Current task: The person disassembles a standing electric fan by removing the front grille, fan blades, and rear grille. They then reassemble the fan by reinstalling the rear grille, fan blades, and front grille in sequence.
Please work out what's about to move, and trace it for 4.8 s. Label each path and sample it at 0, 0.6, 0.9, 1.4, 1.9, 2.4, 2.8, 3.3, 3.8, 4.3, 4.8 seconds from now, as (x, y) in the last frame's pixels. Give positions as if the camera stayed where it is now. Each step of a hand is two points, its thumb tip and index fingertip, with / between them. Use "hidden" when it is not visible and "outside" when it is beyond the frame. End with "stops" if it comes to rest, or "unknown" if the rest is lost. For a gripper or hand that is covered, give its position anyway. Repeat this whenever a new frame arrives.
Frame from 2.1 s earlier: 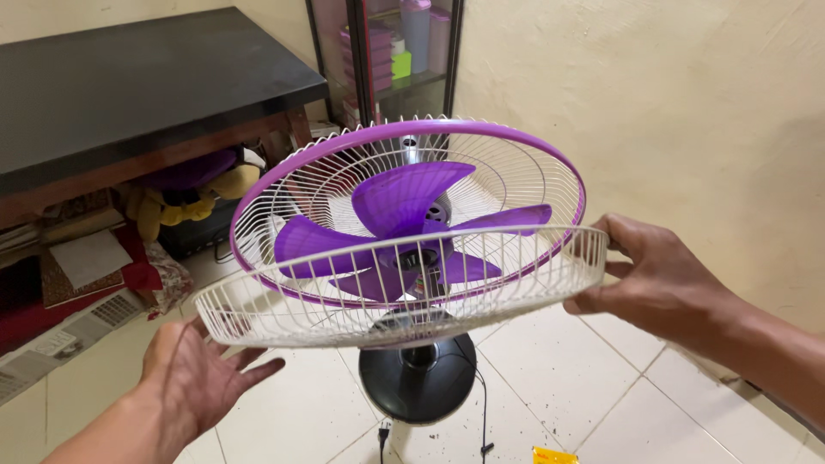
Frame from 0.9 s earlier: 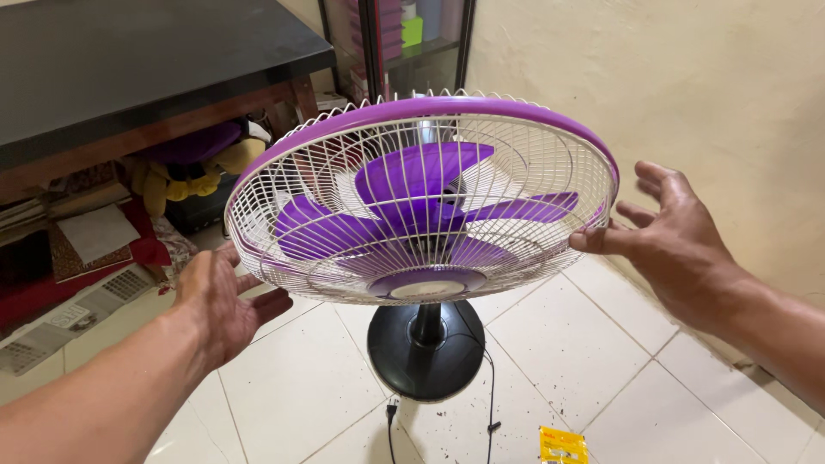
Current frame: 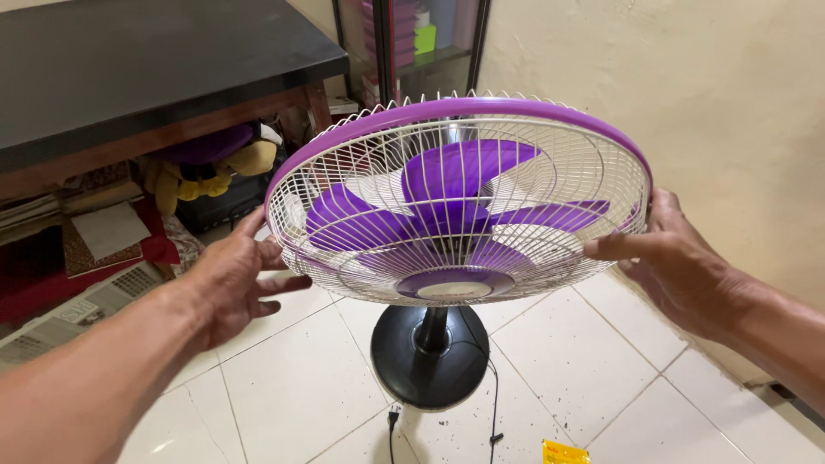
white wire front grille: (454, 232) (453, 218) (458, 186) (444, 162) (450, 190) (459, 189) (455, 193) (450, 221) (434, 230) (436, 233) (442, 241)
purple grille rim ring: (458, 200) (454, 186) (460, 152) (444, 123) (453, 153) (463, 157) (460, 158) (457, 191) (435, 204) (436, 206) (442, 214)
standing fan with rear grille: (445, 251) (445, 251) (444, 231) (440, 221) (446, 229) (449, 223) (442, 247) stops
left hand: (284, 242)/(268, 206) (277, 240)/(260, 205) (297, 223)/(289, 202) (293, 226)/(289, 226) (262, 127)/(273, 134) (288, 110)/(285, 112) (344, 81)/(271, 97) (376, 108)/(384, 83) (435, 144)/(358, 108) (435, 145)/(344, 106) (295, 252)/(257, 163)
right hand: (586, 252)/(613, 184) (573, 237)/(629, 179) (593, 184)/(645, 162) (595, 182)/(638, 156) (592, 212)/(644, 163) (633, 173)/(635, 163) (607, 163)/(627, 135) (584, 162)/(613, 174) (553, 162)/(606, 189) (566, 163)/(601, 191) (549, 250)/(620, 189)

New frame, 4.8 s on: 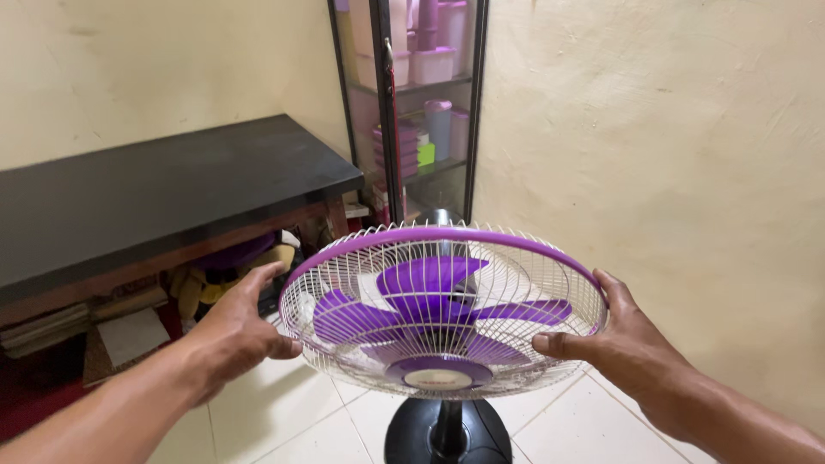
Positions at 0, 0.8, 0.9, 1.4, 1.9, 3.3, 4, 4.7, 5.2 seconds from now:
white wire front grille: (441, 333) (425, 304) stops
purple grille rim ring: (443, 307) (422, 290) stops
small black oscillation knob: hidden outside outside outside outside outside (434, 230) (399, 219) (390, 224)
standing fan with rear grille: (445, 342) (445, 342) (445, 342) (445, 342) (445, 342) (445, 342) (445, 342) (413, 300) (411, 298)
left hand: (307, 348)/(279, 272) (342, 452)/(269, 402) outside/(285, 436) outside outside outside (364, 225)/(362, 224) (397, 270)/(404, 276) (394, 272)/(393, 280)
right hand: (535, 337)/(595, 278) (594, 402)/(630, 372) (605, 428)/(635, 400) outside outside outside (442, 219)/(448, 211) (413, 228)/(413, 221) (400, 227)/(408, 225)

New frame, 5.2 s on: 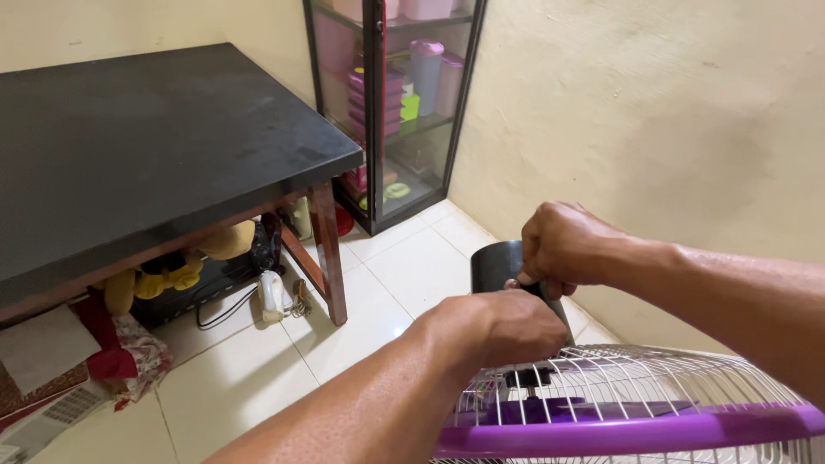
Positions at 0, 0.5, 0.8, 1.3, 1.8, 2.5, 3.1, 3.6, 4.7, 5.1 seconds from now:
small black oscillation knob: (528, 284) (545, 285) (542, 286) (547, 278) (600, 277) stops
standing fan with rear grille: (535, 380) (532, 385) (533, 386) (536, 378) (539, 394) outside stops
left hand: (535, 361)/(528, 369) (547, 360)/(526, 374) (547, 363)/(528, 374) (554, 351)/(541, 366) (614, 319)/(586, 322) outside unknown
right hand: (525, 277)/(539, 276) (537, 270)/(544, 274) (536, 272)/(544, 275) (538, 265)/(549, 274) (717, 255)/(708, 264) outside unknown

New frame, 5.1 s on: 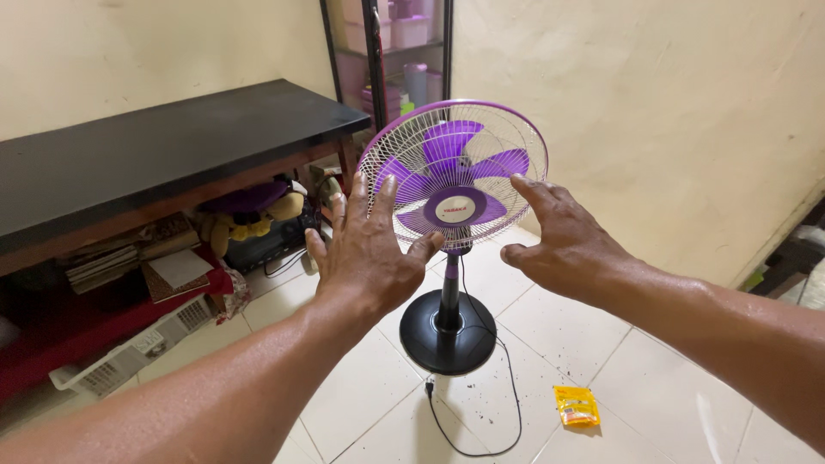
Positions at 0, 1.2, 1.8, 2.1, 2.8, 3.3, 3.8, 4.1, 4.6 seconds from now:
white wire front grille: (454, 184) (454, 184) (440, 223) (440, 219) (425, 209) (410, 216) (453, 239) (461, 217) (445, 210)
purple grille rim ring: (452, 173) (452, 173) (436, 205) (435, 199) (422, 188) (409, 206) (456, 221) (465, 188) (442, 172)
standing fan with rear grille: (454, 235) (454, 235) (445, 230) (451, 227) (450, 215) (444, 224) (458, 240) (461, 231) (451, 235)
left hand: (443, 240)/(387, 178) (365, 206)/(372, 227) (384, 214)/(399, 232) (403, 233)/(424, 247) (401, 230)/(427, 229) (329, 197)/(347, 200) (330, 213)/(349, 216) (347, 223)/(357, 219) (348, 251)/(361, 252)
right hand: (506, 254)/(519, 175) (478, 168)/(489, 120) (482, 174)/(491, 138) (485, 176)/(494, 137) (476, 184)/(494, 148) (513, 228)/(526, 209) (587, 209)/(566, 226) (576, 199)/(569, 200) (579, 203)/(569, 201)

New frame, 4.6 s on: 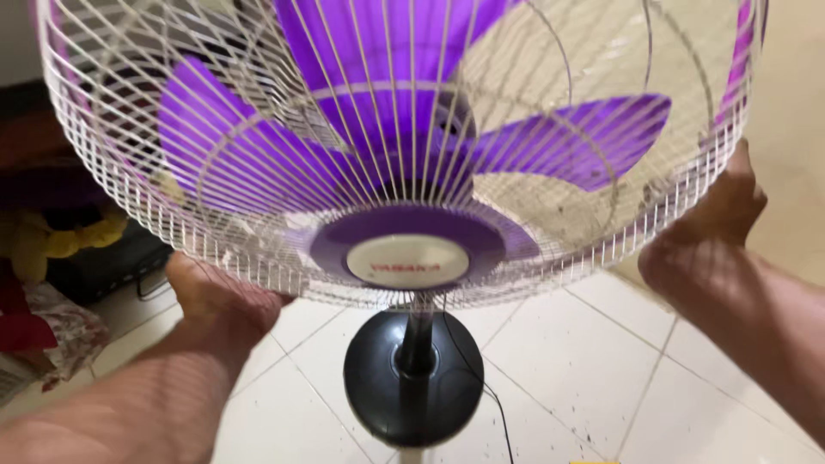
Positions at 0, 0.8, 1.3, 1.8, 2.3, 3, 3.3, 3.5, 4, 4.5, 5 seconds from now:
white wire front grille: (406, 155) (410, 169) (450, 205) (456, 197) (462, 191) (520, 339) (572, 457) outside outside outside outside
purple grille rim ring: (402, 77) (410, 86) (388, 97) (413, 130) (467, 140) (449, 347) outside outside outside outside (584, 386)
left hand: (182, 250)/(234, 244) (202, 273)/(248, 274) (201, 272)/(246, 259) (271, 226)/(241, 238) (336, 275)/(294, 255) (442, 452)/(351, 404) outside outside outside outside outside
right hand: (726, 133)/(686, 131) (683, 174)/(636, 185) (627, 185)/(575, 206) (565, 166)/(513, 160) (561, 221)/(509, 216) (744, 209)/(655, 325) (789, 403)/(769, 431) outside outside outside (588, 446)/(580, 444)

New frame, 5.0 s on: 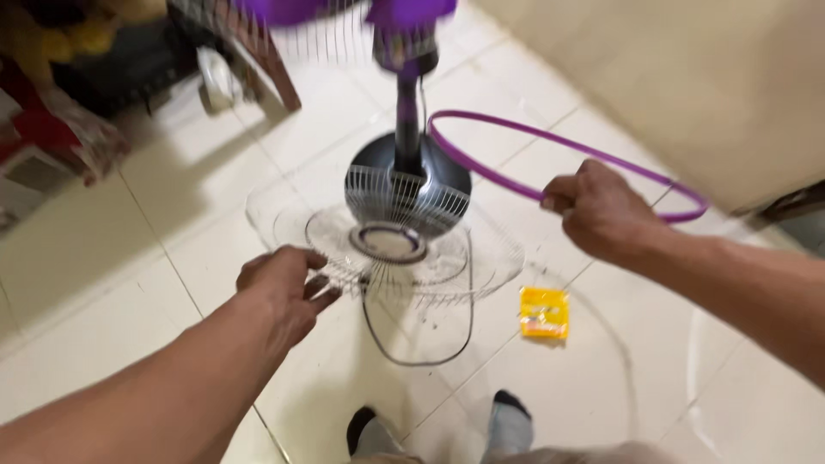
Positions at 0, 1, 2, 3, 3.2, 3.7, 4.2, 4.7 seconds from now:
white wire front grille: (385, 240) (417, 275) (413, 226) stops
purple grille rim ring: (567, 166) (527, 234) (552, 201) stops
purple five-blade propeller: (367, 10) (367, 10) (367, 10) outside (490, 5) (500, 14) (517, 19) (530, 19)
left hand: (320, 265)/(309, 257) (356, 289)/(351, 297) outside/(270, 19) outside outside outside outside outside
right hand: (555, 205)/(548, 211) (500, 278)/(505, 263) (715, 63)/(696, 82) outside outside outside outside outside

